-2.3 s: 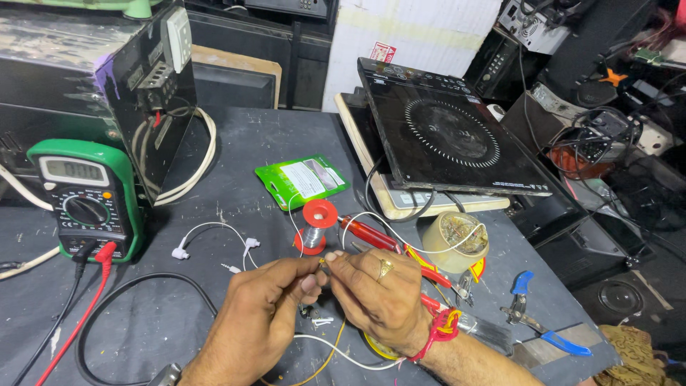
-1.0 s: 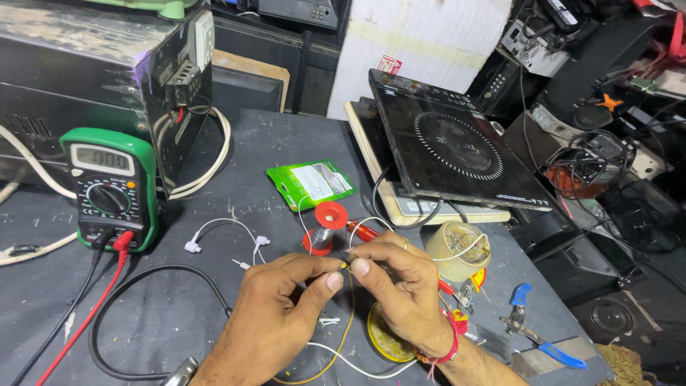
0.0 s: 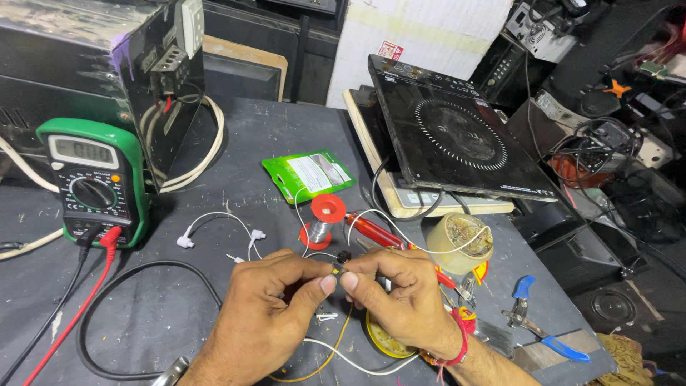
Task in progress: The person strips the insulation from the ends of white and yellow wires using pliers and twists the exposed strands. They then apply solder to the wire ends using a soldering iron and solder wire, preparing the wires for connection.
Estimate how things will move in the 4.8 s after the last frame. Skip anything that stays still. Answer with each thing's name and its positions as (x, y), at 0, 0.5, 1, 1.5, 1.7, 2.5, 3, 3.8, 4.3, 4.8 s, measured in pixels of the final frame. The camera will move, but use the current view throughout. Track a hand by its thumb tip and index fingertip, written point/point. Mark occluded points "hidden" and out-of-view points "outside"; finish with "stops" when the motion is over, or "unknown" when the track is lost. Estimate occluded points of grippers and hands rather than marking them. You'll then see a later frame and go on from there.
left hand: (329, 282)/(334, 273) (332, 289)/(330, 283) (335, 285)/(334, 268) (339, 286)/(339, 270) (337, 287)/(338, 273) (326, 288)/(327, 268) (321, 284)/(322, 265) (324, 285)/(322, 272) (322, 280)/(328, 273) (324, 284)/(333, 280)
right hand: (348, 278)/(345, 278) (349, 286)/(345, 285) (350, 277)/(351, 272) (357, 280)/(363, 275) (357, 281)/(363, 277) (346, 287)/(351, 276) (343, 290)/(347, 276) (338, 291)/(341, 277) (345, 291)/(345, 271) (349, 289)/(351, 270)

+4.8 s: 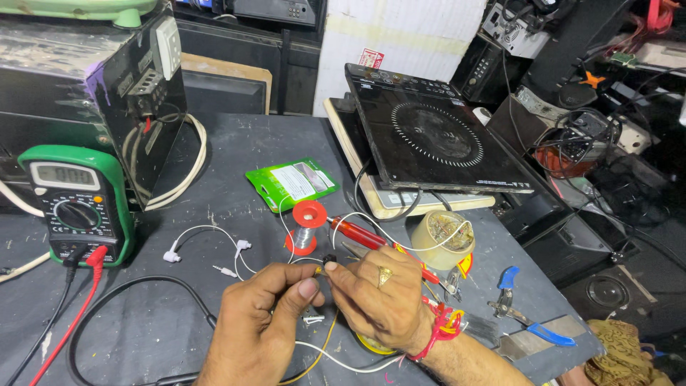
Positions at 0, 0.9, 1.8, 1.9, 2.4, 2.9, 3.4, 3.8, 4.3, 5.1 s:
left hand: (310, 284)/(318, 279) (316, 285)/(318, 260) (314, 288)/(325, 272) (312, 295)/(327, 268) (324, 290)/(325, 258) (310, 298)/(321, 266) (310, 301)/(328, 262) (318, 295)/(320, 271) (321, 290)/(319, 267) (309, 276)/(321, 254)
right hand: (332, 286)/(331, 268) (331, 275)/(334, 267) (331, 278)/(332, 267) (333, 275)/(333, 264) (329, 273)/(333, 263) (331, 277)/(335, 265) (331, 275)/(335, 266) (328, 285)/(333, 264) (351, 256)/(359, 249) (343, 266)/(356, 249)

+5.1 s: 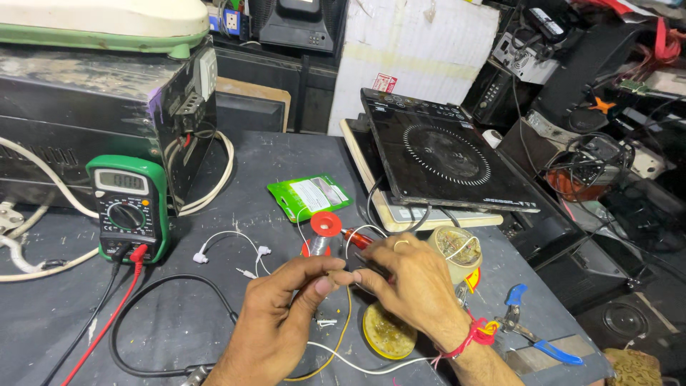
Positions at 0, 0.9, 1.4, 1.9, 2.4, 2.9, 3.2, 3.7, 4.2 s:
thin pink-handled tool: hidden (354, 289) (373, 299) (369, 303) (349, 299) (351, 293) (370, 300) hidden hidden
tiny yellow piece: (327, 274) (318, 274) (313, 274) (318, 284) (328, 292) (327, 288) (327, 285) hidden hidden
left hand: (326, 282)/(337, 263) (287, 257)/(296, 250) (307, 279)/(322, 267) (313, 286)/(326, 276) (318, 296)/(327, 285) (327, 299)/(335, 261) (319, 288)/(323, 281) (326, 308)/(326, 299) (314, 331)/(323, 313)
right hand: (356, 276)/(368, 261) (361, 294)/(331, 282) (358, 305)/(356, 286) (350, 309)/(351, 287) (349, 308)/(351, 290) (357, 298)/(355, 290) (357, 302)/(356, 288) (352, 313)/(341, 295) (346, 317)/(326, 329)

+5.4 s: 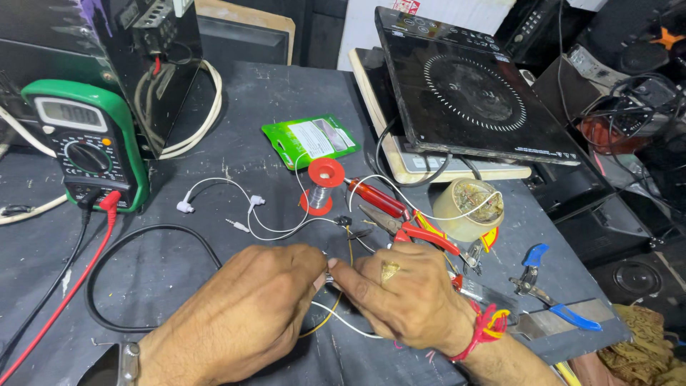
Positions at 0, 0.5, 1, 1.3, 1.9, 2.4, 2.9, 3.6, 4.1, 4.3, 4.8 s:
white wire: (341, 318) (341, 318) (341, 318) (341, 318) (341, 318) (341, 318) (341, 318) (341, 318) (341, 318) (341, 318) (364, 324)
thin pink-handled tool: hidden (342, 270) (344, 274) hidden hidden hidden (440, 197) (397, 213) (424, 224) stops
tiny yellow piece: hidden hidden hidden hidden hidden hidden hidden (312, 254) (317, 261) (289, 244) (302, 232)
left hand: (317, 286)/(311, 283) (308, 287)/(315, 269) (319, 288)/(322, 267) (318, 298)/(318, 281) (335, 256)/(323, 292) (319, 294)/(317, 278) (253, 196)/(254, 236) (306, 265)/(322, 253) (313, 271)/(325, 253) (288, 255)/(298, 237) (302, 252)/(309, 233)
right hand: (346, 288)/(332, 267) (348, 279)/(343, 273) (355, 277)/(343, 278) (349, 282)/(342, 293) (340, 280)/(344, 265) (354, 268)/(344, 273) (424, 203)/(427, 201) (407, 220)/(409, 211) (525, 178)/(528, 172) (644, 275)/(618, 267) (489, 349)/(490, 335)

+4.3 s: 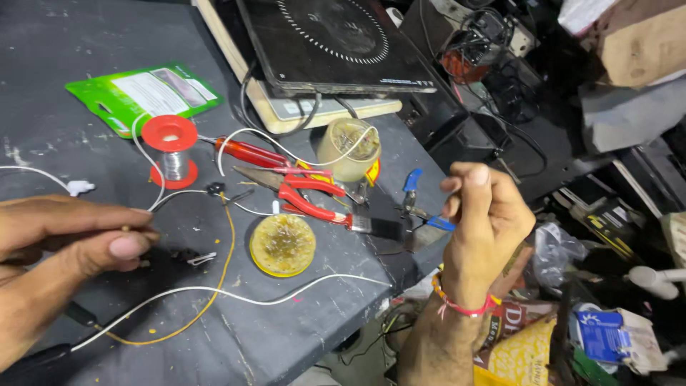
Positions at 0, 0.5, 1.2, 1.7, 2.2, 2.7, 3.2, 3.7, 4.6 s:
white wire: (247, 300) (241, 286) (218, 303) (218, 307) (212, 310) (213, 312) (218, 313) (220, 312) (225, 311)
tiny yellow piece: (125, 227) (132, 209) (111, 214) (125, 230) (127, 234) (130, 235) (136, 236) hidden hidden
left hand: (125, 241)/(139, 217) (135, 233)/(145, 208) (109, 228)/(130, 208) (124, 245)/(152, 219) (125, 247)/(155, 224) (127, 248)/(161, 223) (137, 249)/(164, 224) (140, 250)/(154, 217) (136, 253)/(145, 224)
right hand: (476, 177)/(459, 175) (373, 275)/(373, 262) (150, 230)/(139, 204) (148, 247)/(165, 232) (146, 245)/(162, 233) (146, 248)/(160, 235) (154, 241)/(160, 232) (166, 239)/(178, 233) (177, 236)/(188, 230)

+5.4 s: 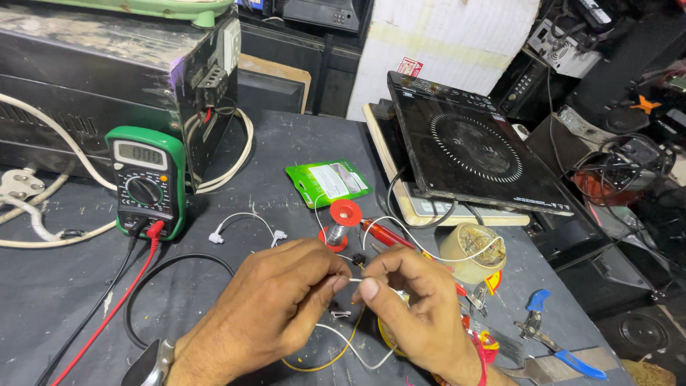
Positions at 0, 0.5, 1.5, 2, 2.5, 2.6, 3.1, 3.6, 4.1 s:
blue-handled wire stripper: (546, 341) (546, 341) (546, 341) (546, 341) (546, 341) (529, 311) outside outside (426, 363)
white wire: (372, 367) (375, 353) (374, 350) (376, 361) (268, 346) (266, 343) outside outside outside
left hand: (340, 285)/(336, 279) (337, 295)/(327, 289) (319, 257)/(337, 242) (301, 278)/(306, 269) (259, 237)/(269, 243) (273, 243)/(285, 248) (360, 290)/(364, 284) (379, 305)/(382, 298) (396, 332)/(399, 328)
right hand: (369, 282)/(368, 282) (355, 294)/(348, 295) (367, 276)/(364, 268) (341, 282)/(355, 278) (528, 298)/(526, 279) (542, 327)/(543, 303) (680, 382)/(662, 378) outside outside/(423, 321)

